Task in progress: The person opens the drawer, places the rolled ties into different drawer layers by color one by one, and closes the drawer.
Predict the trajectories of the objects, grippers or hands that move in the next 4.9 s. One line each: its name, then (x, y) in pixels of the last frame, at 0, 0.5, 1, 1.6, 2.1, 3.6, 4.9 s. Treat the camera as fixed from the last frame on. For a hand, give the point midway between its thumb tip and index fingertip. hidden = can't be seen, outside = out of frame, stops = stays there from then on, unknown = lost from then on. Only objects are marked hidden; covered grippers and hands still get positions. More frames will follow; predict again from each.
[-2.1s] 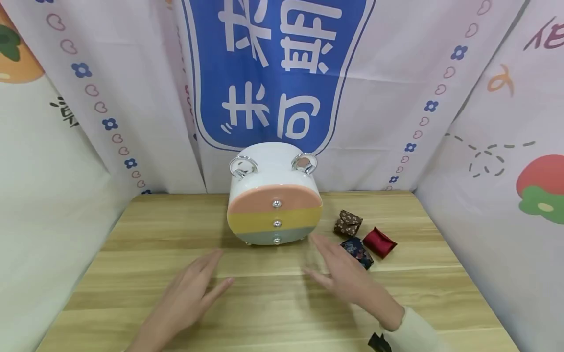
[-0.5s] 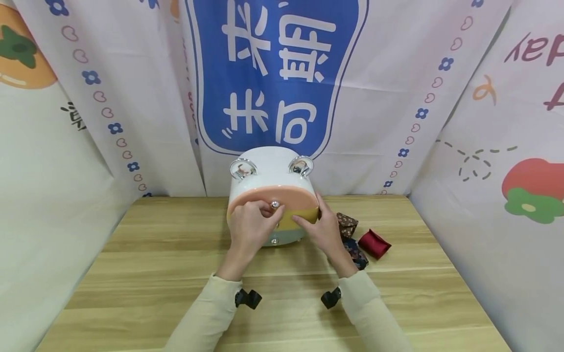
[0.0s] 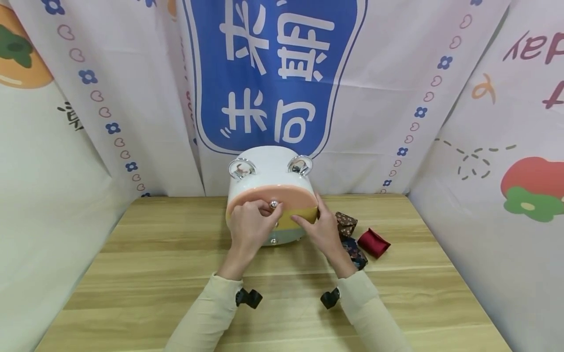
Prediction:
pink drawer: (274, 199) (274, 200) (275, 203) (276, 207) (276, 212) (278, 218) (276, 219)
left hand: (271, 210) (271, 211) (270, 218) (271, 226) (273, 235) (277, 246) (277, 245)
right hand: (295, 202) (295, 202) (295, 202) (297, 203) (303, 206) (304, 205) (365, 233)

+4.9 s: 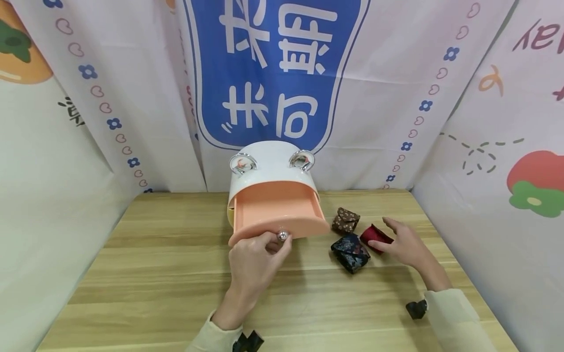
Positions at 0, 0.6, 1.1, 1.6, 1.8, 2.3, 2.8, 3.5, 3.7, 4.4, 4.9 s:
rolled red tie: (375, 238) (375, 238) (377, 238) (379, 232) (380, 225) (381, 203) (364, 194) (336, 191) (328, 190) (297, 196) (284, 202)
right hand: (368, 229) (365, 238) (367, 239) (370, 232) (371, 226) (371, 204) (354, 196) (326, 195) (318, 194) (288, 199) (276, 202)

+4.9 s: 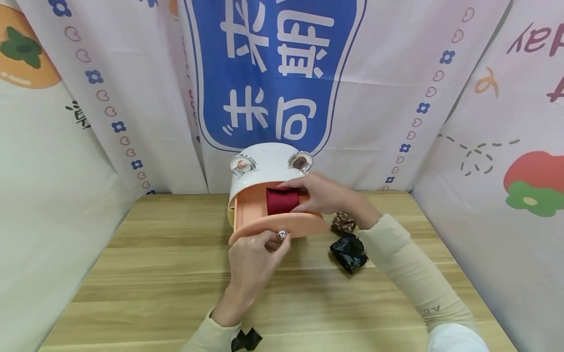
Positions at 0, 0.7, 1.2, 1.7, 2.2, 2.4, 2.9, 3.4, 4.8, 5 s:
pink drawer: (277, 217) (277, 218) (277, 217) (276, 217) (277, 217) (277, 216) (277, 217) (276, 215) (275, 202) (275, 199)
rolled red tie: (283, 201) (278, 204) (278, 204) (278, 205) (278, 205) (278, 205) (278, 205) (277, 202) (275, 187) (275, 185)
left hand: (278, 240) (277, 240) (276, 239) (276, 240) (277, 240) (277, 240) (277, 240) (276, 237) (269, 218) (268, 215)
right hand: (275, 202) (271, 206) (276, 204) (302, 184) (310, 165) (305, 165) (296, 165) (294, 168) stops

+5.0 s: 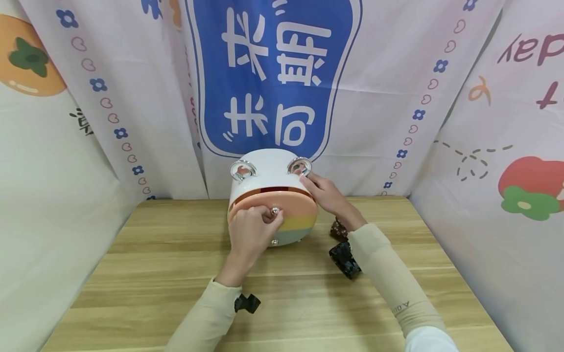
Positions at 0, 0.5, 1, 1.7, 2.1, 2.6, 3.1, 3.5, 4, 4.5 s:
yellow drawer: (288, 224) (288, 224) (288, 224) (273, 219) (273, 219) (273, 221) (274, 224) (274, 227) (274, 230) (274, 233)
left hand: (268, 219) (268, 211) (269, 216) (270, 235) (269, 231) (270, 233) (270, 238) (269, 243) (270, 249) (271, 255)

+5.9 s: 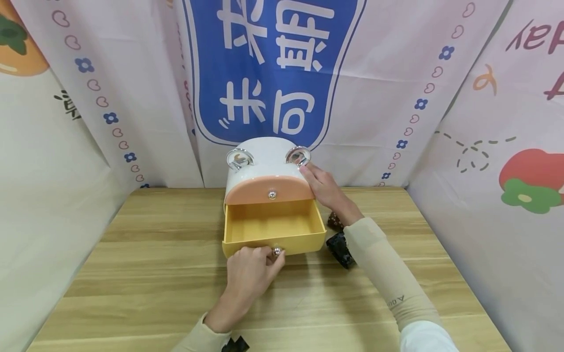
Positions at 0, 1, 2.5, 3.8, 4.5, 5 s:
rolled brown patterned tie: (334, 222) (334, 222) (341, 217) (346, 217) (349, 207) (343, 201)
right hand: (293, 164) (333, 188) (338, 217) (343, 216) (347, 207) (342, 201)

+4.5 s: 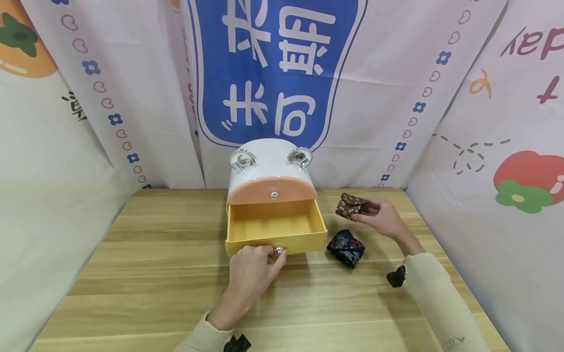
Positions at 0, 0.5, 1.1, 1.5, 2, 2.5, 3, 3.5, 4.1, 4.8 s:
rolled brown patterned tie: (350, 206) (344, 200) (328, 201) (310, 204) (290, 211) (279, 216) (273, 221) (267, 228) (276, 227) (276, 227)
right hand: (347, 207) (342, 201) (327, 201) (309, 204) (290, 210) (277, 215) (270, 221) (270, 221) (279, 213) (303, 184)

